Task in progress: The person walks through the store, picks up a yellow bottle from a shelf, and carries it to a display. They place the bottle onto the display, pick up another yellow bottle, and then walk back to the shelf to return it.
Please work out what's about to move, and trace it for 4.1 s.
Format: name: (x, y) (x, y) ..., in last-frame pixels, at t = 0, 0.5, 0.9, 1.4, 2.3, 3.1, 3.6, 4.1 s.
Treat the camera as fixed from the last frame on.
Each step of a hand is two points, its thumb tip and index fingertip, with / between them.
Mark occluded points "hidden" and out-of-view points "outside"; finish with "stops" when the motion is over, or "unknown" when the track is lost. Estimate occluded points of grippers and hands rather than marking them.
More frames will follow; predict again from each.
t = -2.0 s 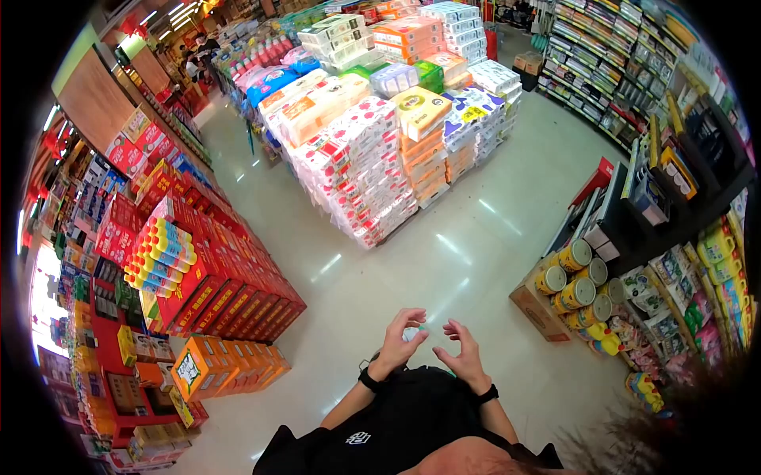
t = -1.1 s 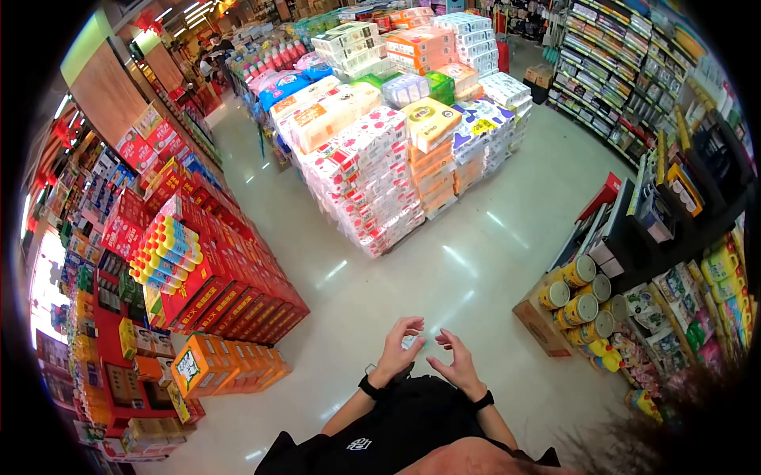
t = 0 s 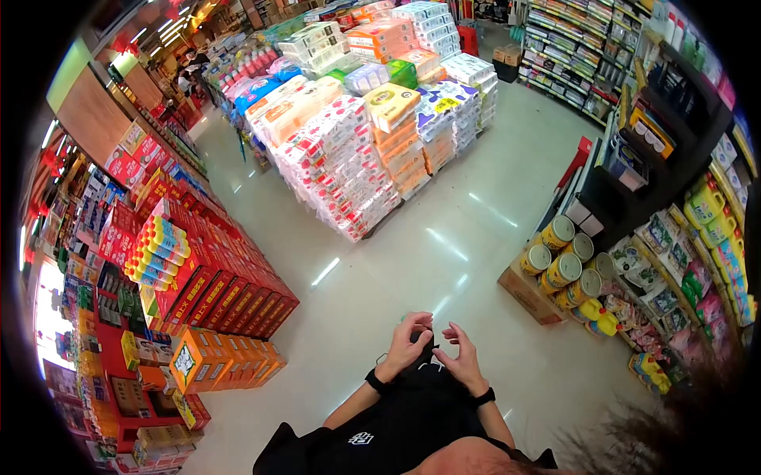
left hand: (430, 331)/(430, 315) (457, 330)/(460, 316) (477, 325)/(480, 309) (495, 300)/(498, 288) (526, 272)/(526, 261) (551, 287)/(545, 276) (574, 304)/(570, 293) (618, 332)/(616, 321)
right hand: (433, 352)/(450, 322) (455, 354)/(477, 327) (471, 350)/(493, 324) (491, 331)/(511, 305) (531, 304)/(542, 276) (554, 319)/(560, 289) (582, 325)/(589, 299) (620, 351)/(632, 330)

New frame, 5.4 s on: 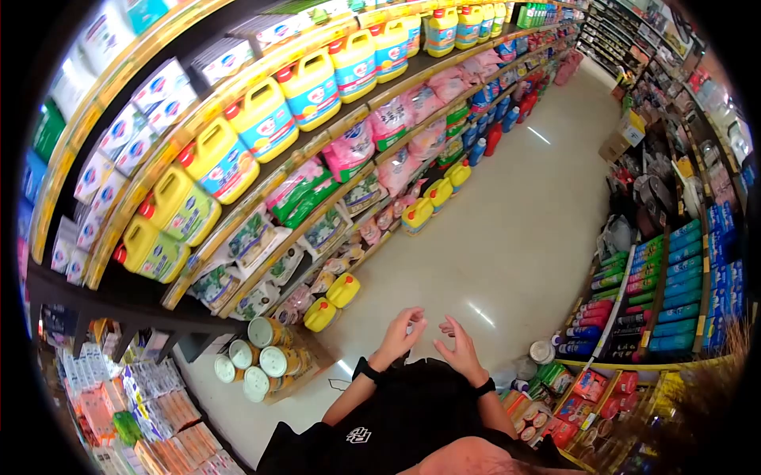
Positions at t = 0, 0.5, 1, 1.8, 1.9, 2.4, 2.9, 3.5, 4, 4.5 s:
right hand: (433, 342)/(447, 316) (487, 284)/(501, 264) (555, 228)/(565, 214) (605, 176)/(612, 165) (605, 164)/(611, 153) (595, 134)/(596, 126) (595, 120)/(595, 114) (589, 106)/(587, 102) (569, 76)/(566, 73) (541, 28)/(537, 23)

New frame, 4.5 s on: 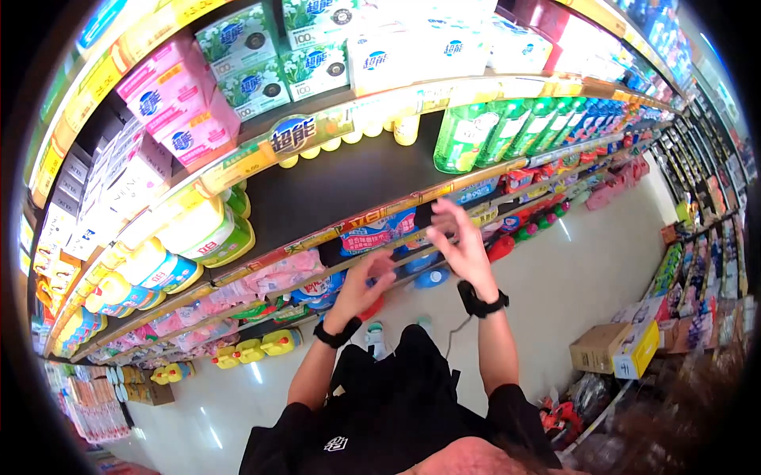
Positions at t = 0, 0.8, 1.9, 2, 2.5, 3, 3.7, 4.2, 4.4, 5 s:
yellow bottle with yellow cap: (407, 128) hidden (335, 329) (330, 352) (306, 442) outside outside outside outside outside
left hand: (392, 277)/(390, 253) (398, 181)/(385, 167) (354, 336)/(316, 328) (354, 366)/(319, 359) (333, 447)/(310, 442) (289, 467)/(276, 466) outside/(219, 474) outside outside outside
right hand: (429, 233)/(438, 201) (390, 127)/(393, 123) (345, 355)/(316, 328) (345, 376)/(316, 347) (324, 454)/(296, 441) outside outside outside outside outside

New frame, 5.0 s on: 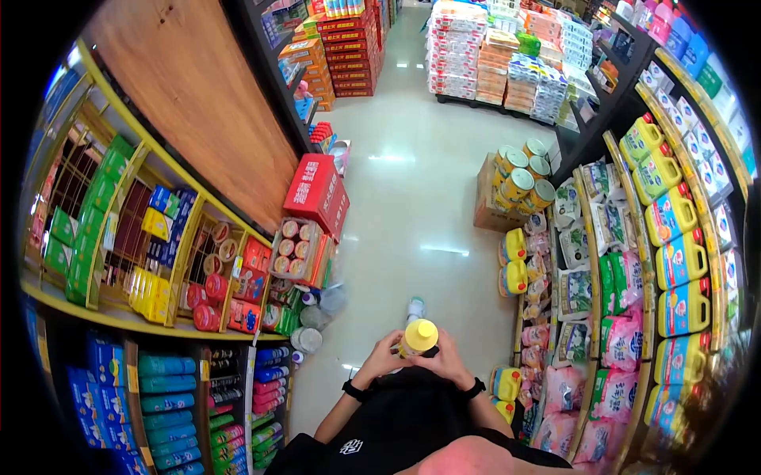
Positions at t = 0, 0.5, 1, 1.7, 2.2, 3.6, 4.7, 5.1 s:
yellow bottle with yellow cap: (417, 338) (436, 221) (426, 156) (398, 87) (400, 61) (365, 25) (336, 16) (329, 13)
left hand: (415, 361)/(411, 337) (434, 251)/(430, 232) (427, 187)/(423, 178) (398, 112)/(395, 105) (400, 82)/(397, 76) (366, 37)/(365, 35) (339, 25)/(335, 26) (332, 23)/(329, 22)
right hand: (407, 359)/(420, 327) (430, 236)/(438, 212) (421, 168)/(428, 152) (394, 95)/(398, 88) (397, 65)/(400, 59) (363, 29)/(366, 28) (336, 18)/(335, 15) (329, 15)/(329, 12)

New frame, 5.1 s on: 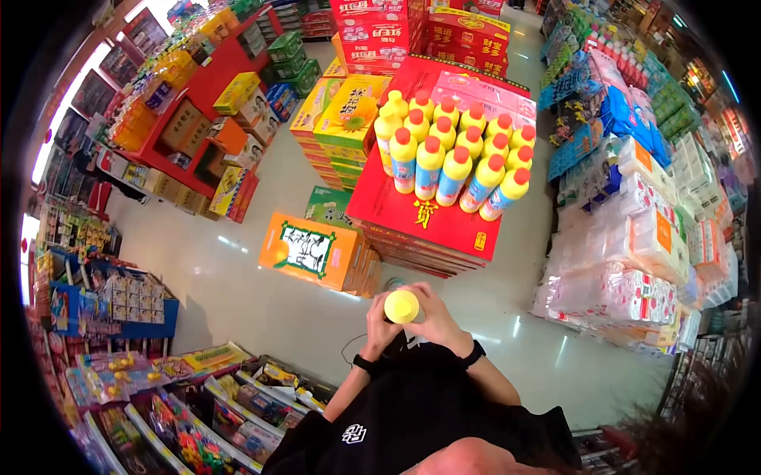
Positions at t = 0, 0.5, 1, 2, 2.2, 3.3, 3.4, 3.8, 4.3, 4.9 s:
yellow bottle with yellow cap: (401, 308) (364, 209) (376, 165) (381, 166) (380, 164) (379, 163) (379, 163) (379, 163) (379, 163) hidden
left hand: (406, 316)/(396, 294) (376, 224)/(367, 199) (389, 186)/(378, 170) (393, 189)/(382, 170) (394, 188)/(382, 170) (395, 291)/(393, 288) (390, 306)/(386, 303) (408, 347)/(395, 338) (450, 397)/(439, 376) (474, 438)/(471, 437)
right hand: (400, 323)/(401, 290) (366, 221)/(365, 186) (441, 219)/(450, 210) (490, 209)/(509, 199) (489, 209)/(509, 199) (433, 352)/(432, 352) (428, 364)/(424, 365) (436, 410)/(425, 405) (417, 426)/(410, 422) (413, 453)/(411, 449)

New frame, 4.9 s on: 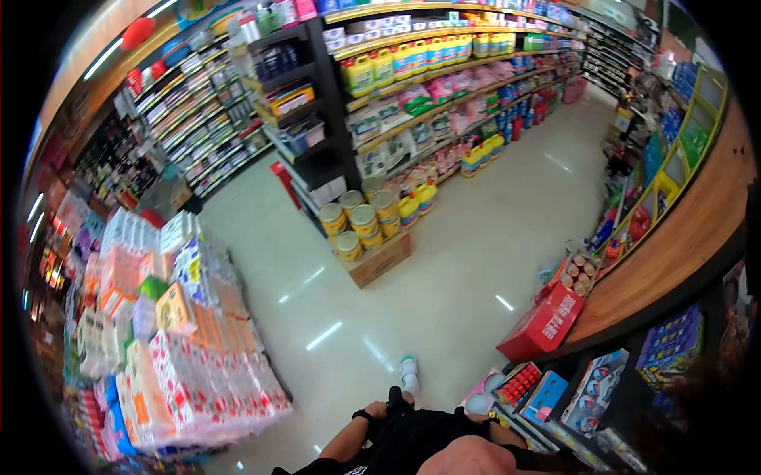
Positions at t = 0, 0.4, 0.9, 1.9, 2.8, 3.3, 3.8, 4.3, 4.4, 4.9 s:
left hand: (387, 415)/(391, 410) (395, 363)/(403, 361) (434, 302)/(429, 307) (513, 169)/(512, 165) (531, 134)/(532, 132) (550, 126)/(554, 128) (543, 108)/(541, 107) (538, 89)/(537, 87) (538, 89)/(537, 87) (547, 87)/(545, 86)
right hand: (458, 415)/(458, 416) (462, 367)/(464, 365) (488, 315)/(489, 315) (547, 177)/(550, 174) (537, 117)/(540, 115) (545, 101)/(548, 97) (548, 101)/(550, 99) (548, 91)/(550, 89) (548, 90)/(551, 89) (556, 88)/(558, 87)

